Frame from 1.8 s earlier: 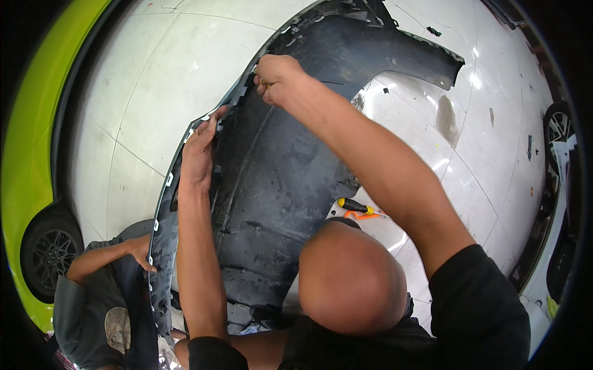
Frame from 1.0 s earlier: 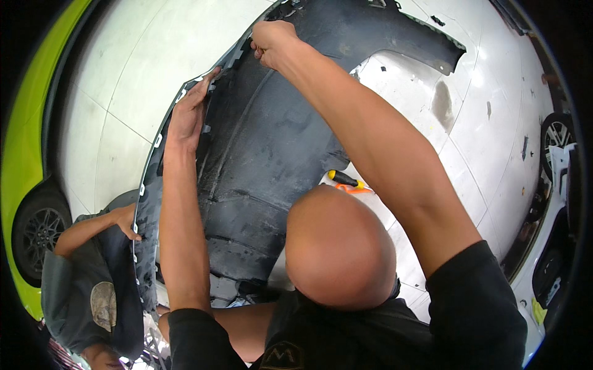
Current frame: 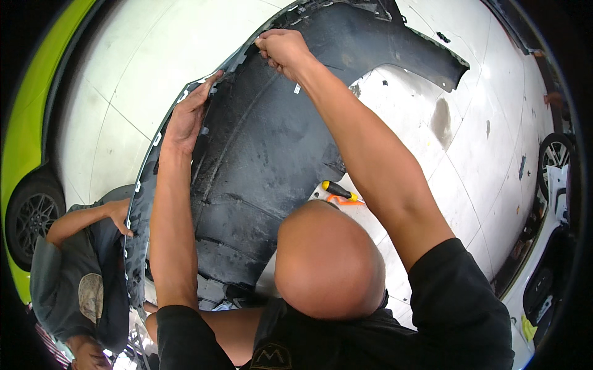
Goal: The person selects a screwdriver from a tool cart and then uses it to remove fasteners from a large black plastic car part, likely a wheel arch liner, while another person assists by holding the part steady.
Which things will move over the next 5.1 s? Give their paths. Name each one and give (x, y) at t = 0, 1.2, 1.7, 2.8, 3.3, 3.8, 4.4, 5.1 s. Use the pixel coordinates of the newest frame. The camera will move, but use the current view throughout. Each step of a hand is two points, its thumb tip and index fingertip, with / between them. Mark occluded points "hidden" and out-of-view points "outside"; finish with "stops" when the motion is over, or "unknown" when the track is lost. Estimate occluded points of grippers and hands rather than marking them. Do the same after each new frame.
small yellow and black screwdriver: (264, 50) (262, 45) (256, 47) hidden (245, 59) (242, 61) (237, 63) (243, 53)
large black plastic bumper panel: (264, 153) (265, 150) (271, 146) (262, 152) (265, 140) (290, 88) (246, 101) (264, 103)
left hand: (205, 80)/(220, 73) (203, 98)/(211, 85) (242, 90)/(214, 85) (212, 61)/(192, 76) (203, 66)/(186, 77) (204, 77)/(197, 84) (184, 66)/(173, 76) (208, 88)/(199, 83)
right hand: (255, 40)/(253, 41) (263, 46)/(260, 42) (259, 44)/(258, 43) (250, 48)/(244, 47) (245, 63)/(237, 49) (272, 77)/(259, 60) (233, 59)/(238, 48) (242, 51)/(243, 53)

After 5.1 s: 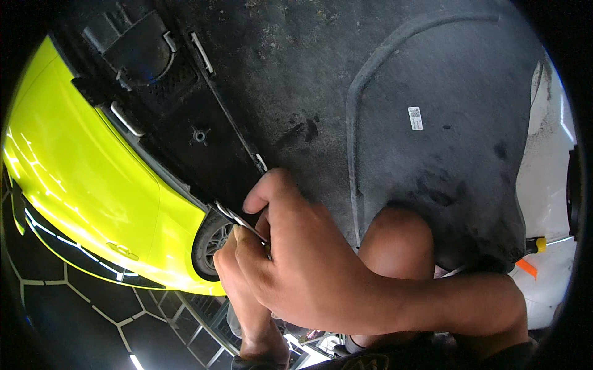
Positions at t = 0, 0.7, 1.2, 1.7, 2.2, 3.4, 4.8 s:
small yellow and black screwdriver: (248, 228) (246, 197) (240, 192) (241, 180) (279, 180) (243, 200) hidden
large black plastic bumper panel: (361, 153) (364, 151) (365, 160) (371, 171) (379, 175) (381, 162) (412, 173)
left hand: (269, 236)/(258, 229) (272, 220)/(256, 206) (273, 210)/(261, 197) (260, 205)/(256, 210) (248, 193)/(261, 217) (241, 202)/(253, 217) (258, 187)/(265, 201)
right hand: (245, 243)/(251, 214) (236, 219)/(240, 191) (241, 204)/(242, 180) (249, 187)/(247, 170) (272, 192)/(281, 175) (251, 209)/(250, 199) (264, 165)/(276, 140)

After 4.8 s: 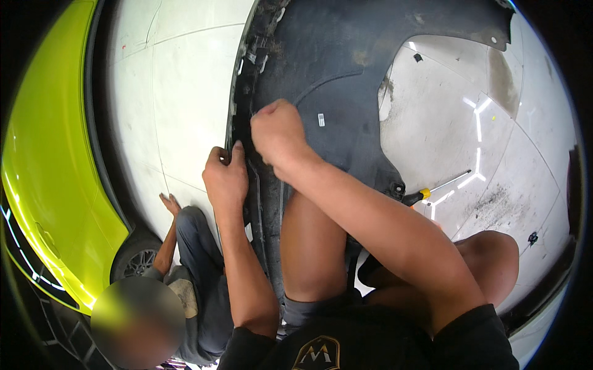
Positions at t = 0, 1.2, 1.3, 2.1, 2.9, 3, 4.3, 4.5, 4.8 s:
small yellow and black screwdriver: hidden (244, 71) (245, 73) (237, 75) (239, 75) (242, 73) (209, 112) (211, 108) (205, 104)
large black plastic bumper panel: (320, 143) (313, 147) (313, 150) (301, 133) (322, 103) (321, 102) (301, 144) stops
left hand: (237, 146)/(232, 163) (234, 128)/(234, 151) (234, 128)/(234, 151) (226, 138)/(229, 154) (234, 137)/(238, 145) (235, 135)/(238, 146) (248, 128)/(228, 121) (247, 125)/(226, 114) (236, 123)/(228, 121)
right hand: (257, 119)/(259, 116) (249, 72)/(248, 76) (249, 75)/(248, 79) (245, 78)/(242, 82) (248, 74)/(245, 81) (249, 74)/(246, 81) (229, 107)/(229, 97) (230, 105)/(230, 94) (228, 107)/(225, 94)

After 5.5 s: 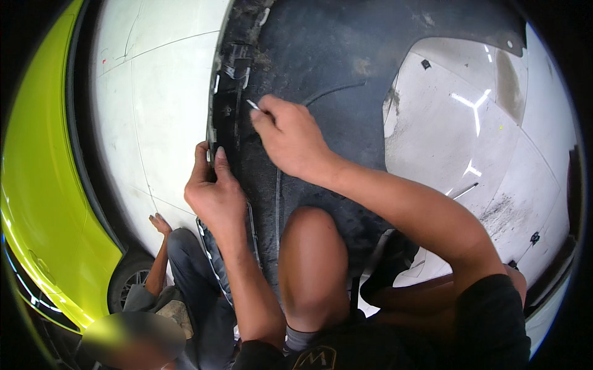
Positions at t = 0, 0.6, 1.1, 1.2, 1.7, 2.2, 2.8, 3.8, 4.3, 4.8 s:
small yellow and black screwdriver: (257, 108) (219, 91) (224, 95) (225, 96) (230, 100) (187, 104) (185, 106) (174, 122) (306, 57) (270, 100)
large black plastic bumper panel: (334, 139) (310, 143) (297, 158) (300, 159) (299, 160) (295, 170) (303, 174) (308, 179) (313, 165) (303, 168)
left hand: (218, 153)/(209, 144) (210, 157)/(198, 146) (223, 174)/(210, 165) (211, 210)/(194, 189) (216, 167)/(209, 157) (221, 154)/(210, 141) (218, 147)/(210, 132) (230, 132)/(208, 131) (220, 135)/(211, 128) (215, 133)/(213, 132)
right hand: (255, 108)/(261, 119) (229, 93)/(221, 93) (213, 99)/(215, 100) (202, 104)/(206, 105) (215, 94)/(228, 93) (203, 127)/(199, 99) (216, 117)/(205, 89) (204, 111)/(200, 100) (289, 75)/(280, 67) (252, 83)/(253, 83)

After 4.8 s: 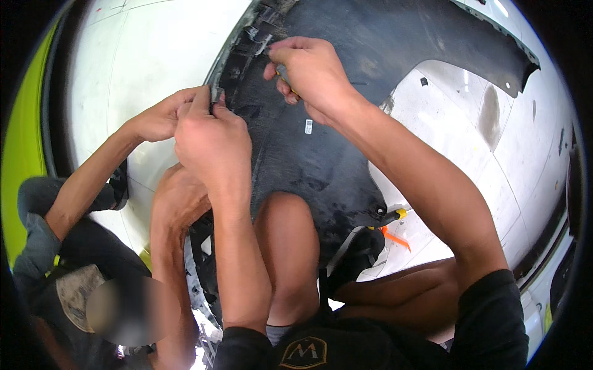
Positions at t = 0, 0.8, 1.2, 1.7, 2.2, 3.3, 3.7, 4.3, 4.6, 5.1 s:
small yellow and black screwdriver: (283, 74) (272, 52) (268, 57) (248, 69) (258, 79) (260, 73) (265, 70) (278, 58) (301, 21) (300, 5)
large black plastic bumper panel: (298, 148) (297, 149) (305, 150) (285, 139) (300, 135) (302, 137) (307, 135) (315, 131) (336, 102) (299, 115)
left hand: (217, 93)/(212, 94) (221, 107)/(214, 93) (222, 90)/(209, 86) (192, 86)/(177, 87) (209, 96)/(205, 90) (210, 104)/(208, 94) (223, 96)/(222, 90) (201, 109)/(201, 107) (229, 66)/(214, 77) (227, 54)/(212, 76)
right hand: (272, 52)/(269, 54) (271, 53)/(268, 56) (270, 62)/(262, 60) (251, 68)/(246, 64) (257, 69)/(252, 64) (259, 64)/(256, 62) (269, 63)/(264, 59) (274, 62)/(270, 56) (300, 21)/(295, 16) (304, 8)/(294, 8)

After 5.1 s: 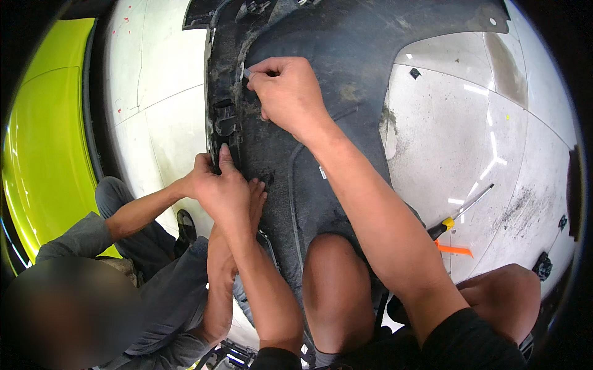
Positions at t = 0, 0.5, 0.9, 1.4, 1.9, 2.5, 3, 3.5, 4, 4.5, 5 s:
small yellow and black screwdriver: (250, 75) (246, 81) (241, 76) (258, 76) (216, 53) (212, 59) (211, 59) (210, 59) (208, 80) (212, 77) (214, 56)
large black plastic bumper panel: (306, 166) (314, 155) (326, 133) (304, 153) (334, 119) (313, 139) stops
left hand: (221, 144)/(221, 163) (223, 148)/(225, 164) (224, 149)/(224, 164) (226, 144)/(226, 148) (209, 111)/(204, 134) (206, 105)/(201, 128) (214, 115)/(203, 126) (221, 117)/(206, 122) (214, 131)/(204, 132) (219, 125)/(204, 123) (204, 109)/(203, 128)
right hand: (253, 77)/(249, 78) (242, 87)/(249, 80) (245, 80)/(248, 77) (257, 78)/(251, 76) (224, 52)/(221, 61) (217, 59)/(215, 61) (213, 57)/(212, 61) (213, 63)/(212, 64) (204, 75)/(206, 78) (214, 69)/(212, 70) (216, 57)/(212, 59)

